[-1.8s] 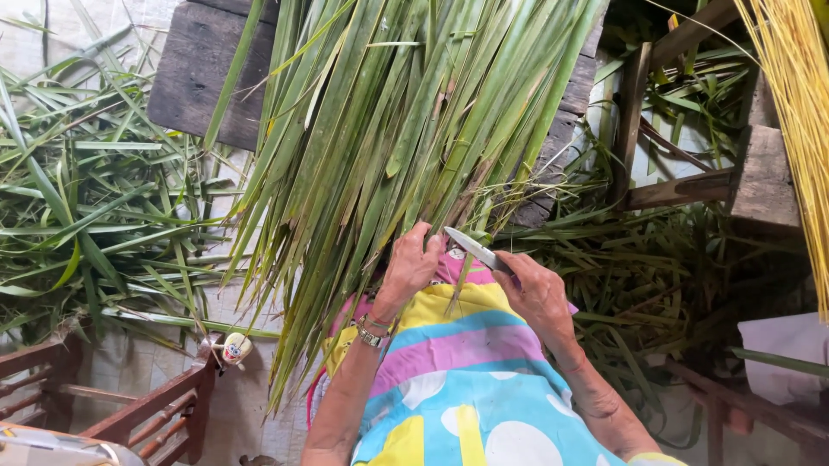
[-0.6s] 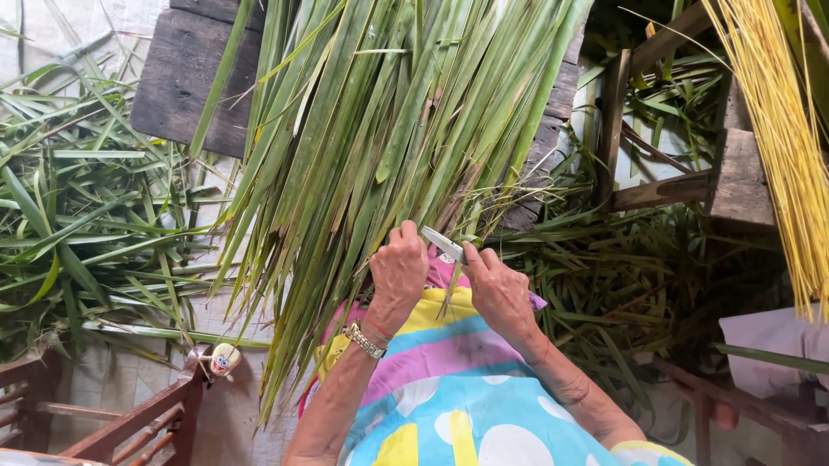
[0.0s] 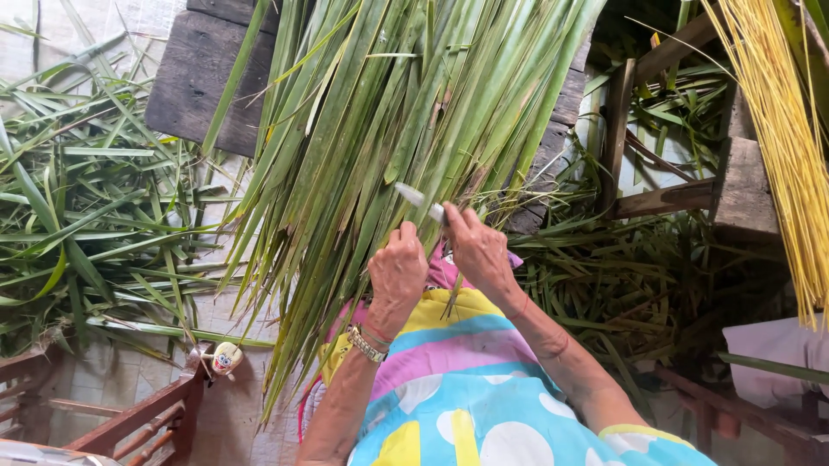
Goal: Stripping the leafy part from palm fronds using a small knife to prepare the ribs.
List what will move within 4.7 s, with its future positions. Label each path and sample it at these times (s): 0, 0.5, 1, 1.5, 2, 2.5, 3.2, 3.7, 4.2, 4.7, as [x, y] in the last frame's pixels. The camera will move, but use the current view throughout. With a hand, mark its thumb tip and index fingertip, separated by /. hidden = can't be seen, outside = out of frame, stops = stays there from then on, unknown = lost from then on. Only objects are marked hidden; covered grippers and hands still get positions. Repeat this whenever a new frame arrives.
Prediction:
small knife with purple handle: [431, 208] [519, 124] [539, 123] [669, 121] [563, 252] [568, 236] [565, 235] [562, 229] [572, 245] [526, 239]
palm leaflet with thin yellow rib: [460, 142] [507, 145] [529, 144] [498, 200] [525, 188] [651, 135] [543, 116] [381, 166] [516, 144] [671, 132]
green leaf strip: hidden hidden hidden hidden [473, 208] [542, 233] [551, 240] [545, 232] hidden hidden
left hand: [409, 240]/[411, 234] [370, 291]/[370, 293] [396, 256]/[398, 261] [247, 283]/[250, 278] [447, 259]/[429, 229] [502, 266]/[503, 258] [524, 273]/[531, 269] [519, 285]/[519, 281] [486, 226]/[494, 228] [502, 255]/[504, 263]
right hand: [444, 224]/[445, 200] [517, 143]/[524, 129] [539, 142]/[549, 124] [667, 143]/[658, 137] [553, 231]/[539, 210] [551, 229]/[551, 238] [553, 236]/[559, 255] [554, 230]/[552, 235] [566, 254]/[564, 252] [526, 246]/[523, 227]

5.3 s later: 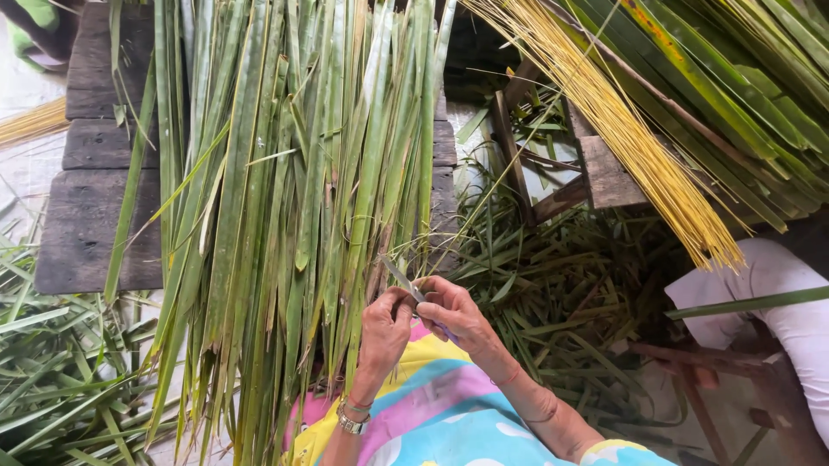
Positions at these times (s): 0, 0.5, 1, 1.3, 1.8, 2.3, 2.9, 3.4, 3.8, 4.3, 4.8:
small knife with purple handle: [416, 293] [413, 291] [416, 287] [420, 280] [445, 257] [456, 241] [455, 227] [426, 251] [442, 242] [456, 239] [469, 236]
palm leaflet with thin yellow rib: [518, 155] [526, 147] [515, 145] [485, 165] [479, 168] [476, 183] [459, 211] [423, 264] [418, 265] [414, 275] [396, 304]
left hand: [410, 296]/[420, 301] [406, 295]/[417, 291] [411, 291]/[417, 293] [410, 286]/[418, 294] [411, 301]/[416, 312] [381, 346]/[384, 348] [345, 369]/[350, 367] [404, 286]/[413, 294] [391, 319]/[397, 329] [392, 327]/[398, 322] [370, 345]/[376, 342]
right hand: [418, 307]/[413, 287] [417, 306]/[410, 280] [416, 298]/[414, 277] [421, 293]/[418, 271] [442, 262]/[438, 244] [455, 244]/[448, 226] [453, 235]/[448, 216] [430, 264]/[427, 244] [440, 247]/[436, 229] [452, 242]/[446, 225] [468, 230]/[461, 214]

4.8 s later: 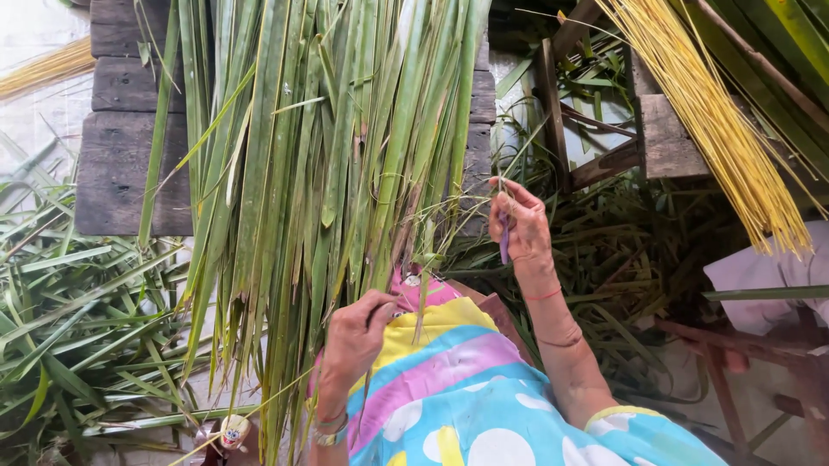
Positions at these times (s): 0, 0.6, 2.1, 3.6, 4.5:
small knife with purple handle: [501, 202] [571, 200] [515, 178] [451, 266] [519, 176]
palm leaflet with thin yellow rib: [421, 268] [369, 229] [564, 135] [521, 140] [518, 151]
left hand: [393, 307]/[399, 305] [328, 298]/[328, 290] [416, 265]/[426, 267] [443, 254]/[445, 263] [410, 308]/[415, 316]
right hand: [501, 196]/[494, 178] [559, 202]/[575, 184] [505, 195]/[504, 176] [455, 282]/[447, 248] [515, 183]/[511, 161]

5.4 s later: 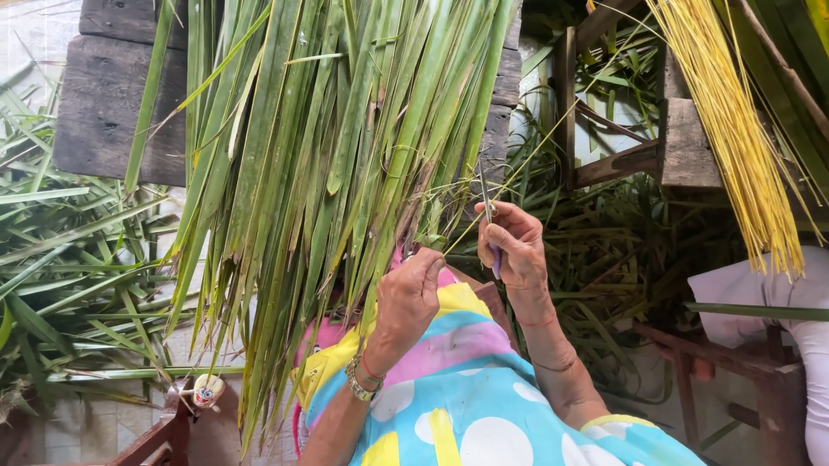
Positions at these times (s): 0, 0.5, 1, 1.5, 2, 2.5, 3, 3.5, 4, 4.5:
small knife with purple handle: [488, 215] [482, 218] [508, 202] [529, 190] [504, 207] [501, 213] [509, 214] [467, 245] [503, 220] [513, 218]
palm leaflet with thin yellow rib: [544, 140] [574, 128] [565, 131] [533, 175] [532, 169] [527, 174] [501, 204] [480, 213] [475, 230] [501, 211]
left hand: [438, 258]/[445, 267] [435, 260]/[439, 263] [421, 276]/[425, 274] [366, 315]/[371, 306] [415, 270]/[418, 274] [431, 272]/[437, 278] [414, 297]/[411, 298] [428, 284]/[431, 286] [411, 302]/[411, 308] [422, 285]/[427, 295]
right hand: [486, 227]/[481, 205] [482, 231]/[474, 214] [507, 205]/[499, 191] [527, 192]/[519, 175] [502, 211]/[494, 195] [500, 218]/[491, 201] [500, 224]/[490, 199] [468, 262]/[453, 237] [495, 230]/[486, 206] [502, 229]/[501, 202]

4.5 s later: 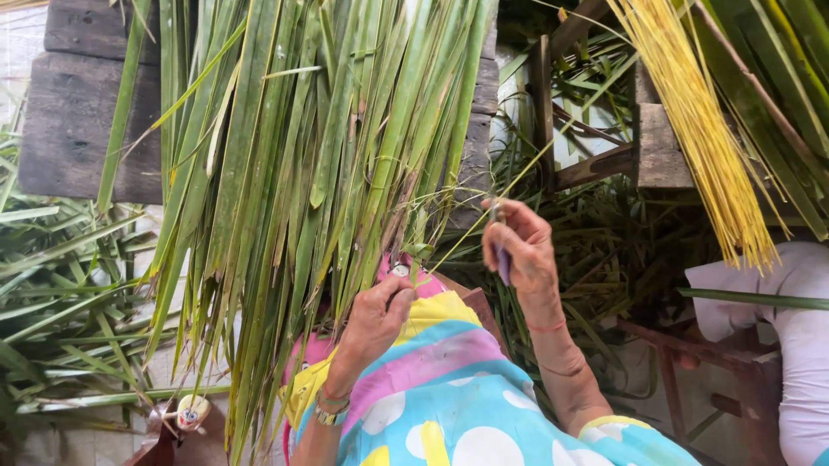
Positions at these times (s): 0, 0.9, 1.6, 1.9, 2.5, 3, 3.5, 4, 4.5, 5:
small knife with purple handle: [497, 221] [496, 234] [457, 259] [477, 244] [461, 258] [481, 259] [488, 243] [505, 229] [525, 217] [538, 210]
palm leaflet with thin yellow rib: [486, 215] [459, 243] [439, 255] [438, 259] [447, 261] [468, 253] [469, 248] [464, 256] [456, 251] [434, 254]
left hand: [411, 291]/[416, 301] [399, 295]/[405, 301] [420, 271]/[427, 275] [407, 286]/[412, 290] [438, 269]/[444, 273] [437, 285]/[443, 291] [420, 307]/[423, 300] [404, 321]/[407, 313] [348, 344]/[353, 336] [281, 361]/[285, 350]
right hand: [487, 232]/[485, 206] [494, 237]/[485, 207] [457, 270]/[449, 237] [478, 254]/[467, 220] [458, 267]/[449, 248] [480, 260]/[464, 240] [490, 249]/[472, 226] [505, 231]/[488, 209] [525, 216]/[512, 192] [541, 206]/[528, 184]

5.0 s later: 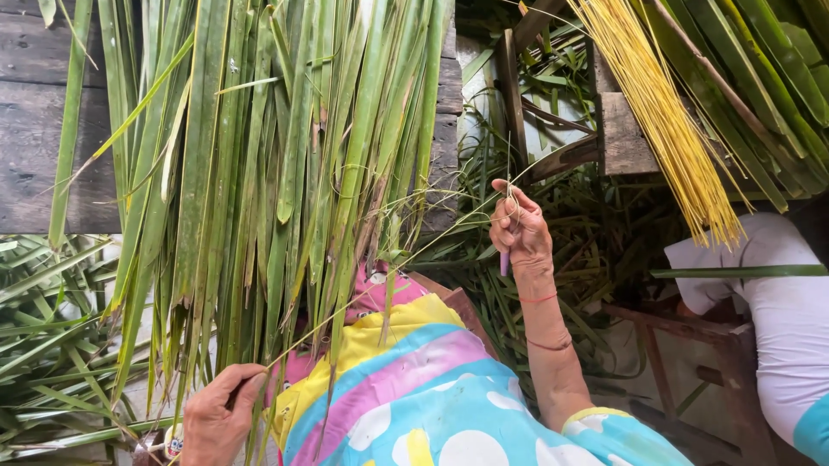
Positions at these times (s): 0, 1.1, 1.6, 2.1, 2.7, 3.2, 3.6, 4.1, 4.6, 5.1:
small knife with purple handle: [508, 207] [519, 188] [458, 231] [431, 222] [432, 236] [474, 207] [439, 236] [456, 227] [502, 194] [469, 256]
palm leaflet with thin yellow rib: [408, 260] hidden [220, 303] [250, 331] [294, 349] [304, 359] [315, 352] [319, 351] [315, 289] outside
right hand: [510, 202]/[496, 182] [516, 202]/[518, 189] [455, 234]/[448, 221] [430, 221]/[423, 211] [435, 242]/[431, 230] [481, 198]/[473, 191] [442, 238]/[435, 220] [457, 231]/[446, 225] [500, 190]/[499, 186] [465, 252]/[463, 251]

